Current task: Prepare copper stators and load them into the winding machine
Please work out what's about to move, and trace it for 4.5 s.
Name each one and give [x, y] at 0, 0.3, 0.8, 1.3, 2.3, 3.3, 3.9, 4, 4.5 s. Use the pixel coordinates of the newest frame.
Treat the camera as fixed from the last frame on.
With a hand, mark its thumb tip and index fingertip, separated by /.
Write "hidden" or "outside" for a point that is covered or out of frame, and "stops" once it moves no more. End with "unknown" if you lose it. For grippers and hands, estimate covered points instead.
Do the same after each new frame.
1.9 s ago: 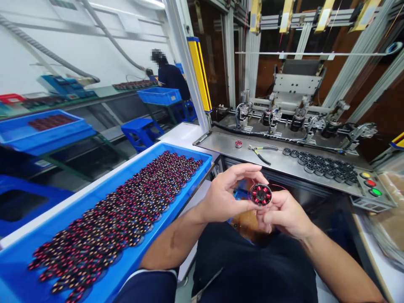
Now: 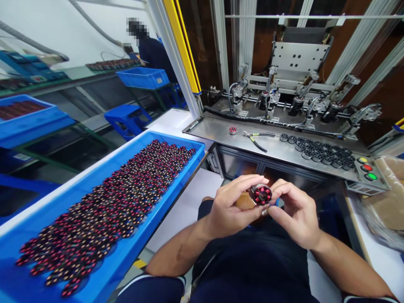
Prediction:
red copper-wound stator: [262, 195] [257, 189] [256, 195] [254, 195] [256, 193] [256, 193] [263, 204] [264, 202] [263, 198]
left hand: [267, 209]/[266, 180] [266, 207]/[263, 178] [264, 207]/[261, 185] [263, 207]/[261, 185] [267, 213]/[263, 183] [264, 206]/[261, 181] [271, 225]/[270, 197] [270, 222]/[269, 195] [278, 220]/[266, 187]
right hand: [268, 206]/[273, 204] [272, 196]/[272, 206] [268, 191]/[268, 200] [268, 189]/[268, 197] [269, 195]/[269, 200] [269, 210]/[266, 210] [268, 228]/[264, 210] [267, 224]/[264, 217] [278, 207]/[274, 205]

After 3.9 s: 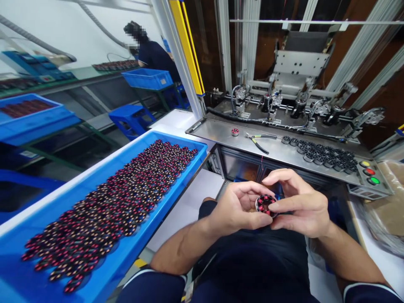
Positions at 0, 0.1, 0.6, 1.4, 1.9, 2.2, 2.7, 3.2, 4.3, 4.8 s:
red copper-wound stator: [266, 205] [266, 204] [266, 199] [266, 192] [270, 187] [269, 189] [270, 191] [272, 198] [271, 199] [273, 201]
left hand: [273, 226]/[272, 199] [272, 223]/[271, 197] [280, 221]/[269, 188] [261, 196]/[268, 187] [263, 201]/[269, 182] [255, 206]/[251, 186] [267, 200]/[266, 190] [278, 215]/[268, 186] [264, 211]/[274, 201] [270, 200]/[275, 204]
right hand: [270, 229]/[267, 212] [270, 225]/[267, 218] [280, 209]/[277, 207] [277, 191]/[275, 197] [282, 192]/[281, 197] [281, 188]/[282, 196] [282, 195]/[281, 200] [279, 191]/[277, 204] [280, 192]/[277, 203] [284, 200]/[282, 202]

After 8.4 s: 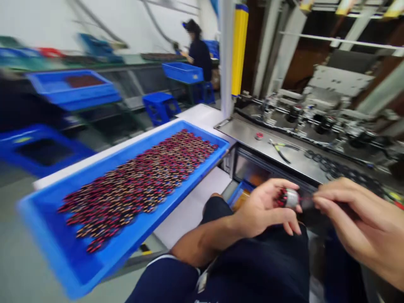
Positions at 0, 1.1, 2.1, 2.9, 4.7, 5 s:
red copper-wound stator: [287, 199] [307, 207] [304, 204] [305, 211] [290, 201] [289, 203]
left hand: [296, 222]/[299, 196] [308, 224]/[299, 192] [303, 223]/[299, 198] [313, 231]/[312, 201] [300, 217]/[294, 193] [302, 220]/[293, 195]

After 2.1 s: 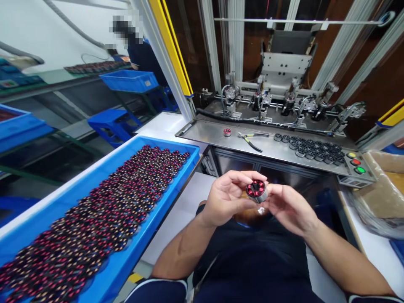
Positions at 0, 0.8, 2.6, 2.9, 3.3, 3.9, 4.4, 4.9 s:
red copper-wound stator: [257, 190] [264, 195] [252, 189] [251, 192] [251, 192] [217, 188] [216, 186] [247, 187]
green and black wire cutters: [251, 139] [251, 139] [251, 139] [251, 139] [251, 139] [249, 139] [269, 143] [270, 216]
left hand: [258, 209]/[250, 186] [273, 211]/[269, 184] [262, 202]/[254, 181] [263, 204]/[255, 183] [260, 205]/[255, 182] [227, 200]/[217, 179] [226, 197]/[216, 176] [256, 201]/[249, 176]
right hand: [283, 189]/[262, 200] [273, 207]/[273, 194] unknown

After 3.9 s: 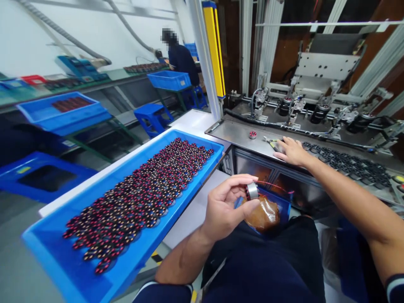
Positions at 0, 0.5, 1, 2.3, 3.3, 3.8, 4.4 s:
red copper-wound stator: [251, 192] [251, 189] [285, 197] [282, 204] [284, 208] [284, 211] [287, 205]
green and black wire cutters: [274, 144] [300, 152] [300, 231] [296, 232] [295, 228] [298, 221] [318, 237]
left hand: [259, 205]/[254, 182] [260, 203]/[253, 180] [293, 213]/[288, 186] [283, 205]/[287, 196] [285, 213]/[291, 202] [285, 217]/[290, 206] [285, 214]/[292, 203]
right hand: [274, 153]/[276, 142] [304, 158]/[288, 153] [290, 255]/[293, 218] [289, 242]/[289, 213] [289, 240]/[289, 210] [294, 234]/[291, 208] [319, 262]/[313, 223]

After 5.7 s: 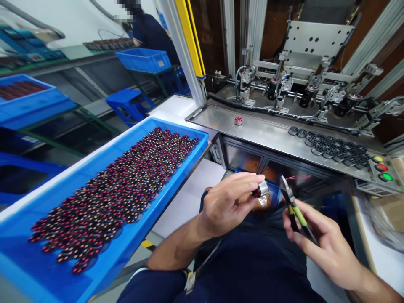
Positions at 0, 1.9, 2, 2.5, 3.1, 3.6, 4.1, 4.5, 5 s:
red copper-wound stator: [261, 189] [119, 229] [116, 229] hidden hidden hidden hidden hidden hidden
red copper-wound stator: [238, 120] [238, 120] [238, 120] [238, 120] [238, 120] [238, 122] [239, 140] [261, 177] [267, 184]
green and black wire cutters: [295, 210] hidden hidden hidden [259, 130] [261, 128] [270, 125] stops
left hand: [258, 199]/[262, 187] [121, 236]/[126, 220] [116, 236]/[119, 219] unknown

